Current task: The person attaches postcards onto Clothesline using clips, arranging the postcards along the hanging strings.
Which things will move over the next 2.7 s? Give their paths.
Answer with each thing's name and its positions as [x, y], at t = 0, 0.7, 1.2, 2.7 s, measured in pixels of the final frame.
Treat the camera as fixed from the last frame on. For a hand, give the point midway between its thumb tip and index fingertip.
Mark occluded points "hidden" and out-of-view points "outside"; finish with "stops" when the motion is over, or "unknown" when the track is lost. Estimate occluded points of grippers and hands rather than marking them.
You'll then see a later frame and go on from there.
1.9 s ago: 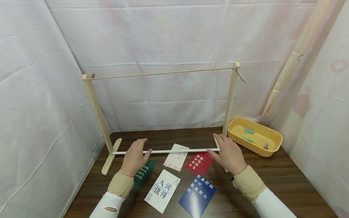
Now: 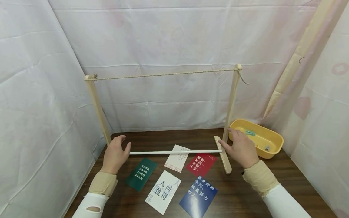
left hand: [125, 141] [117, 139] [112, 138] [101, 129]
right hand: [225, 137] [228, 134] [229, 132] [229, 123]

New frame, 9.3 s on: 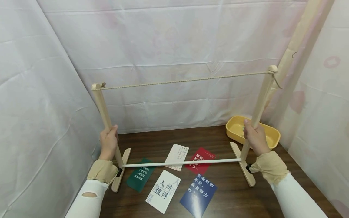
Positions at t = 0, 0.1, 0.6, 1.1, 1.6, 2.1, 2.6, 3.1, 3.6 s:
right hand: [247, 127] [247, 128] [243, 127] [243, 123] [250, 123] [261, 119] [264, 116] [259, 119] [254, 121]

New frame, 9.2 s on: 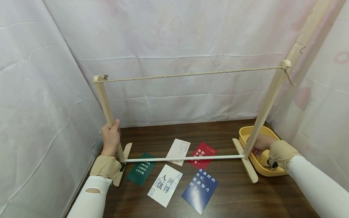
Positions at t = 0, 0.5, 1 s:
left hand: [115, 126] [116, 126] [115, 118]

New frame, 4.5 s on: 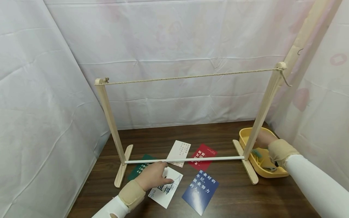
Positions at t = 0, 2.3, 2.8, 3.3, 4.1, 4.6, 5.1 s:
white postcard with large black characters: [166, 187] [168, 185] [168, 183] [166, 181] [169, 181] [168, 175] [166, 166]
small teal clip: hidden hidden [260, 153] [260, 152] [259, 150] [260, 146] [257, 141]
left hand: [169, 176] [171, 182] [168, 172] [168, 171] [172, 171] [168, 169] [166, 162]

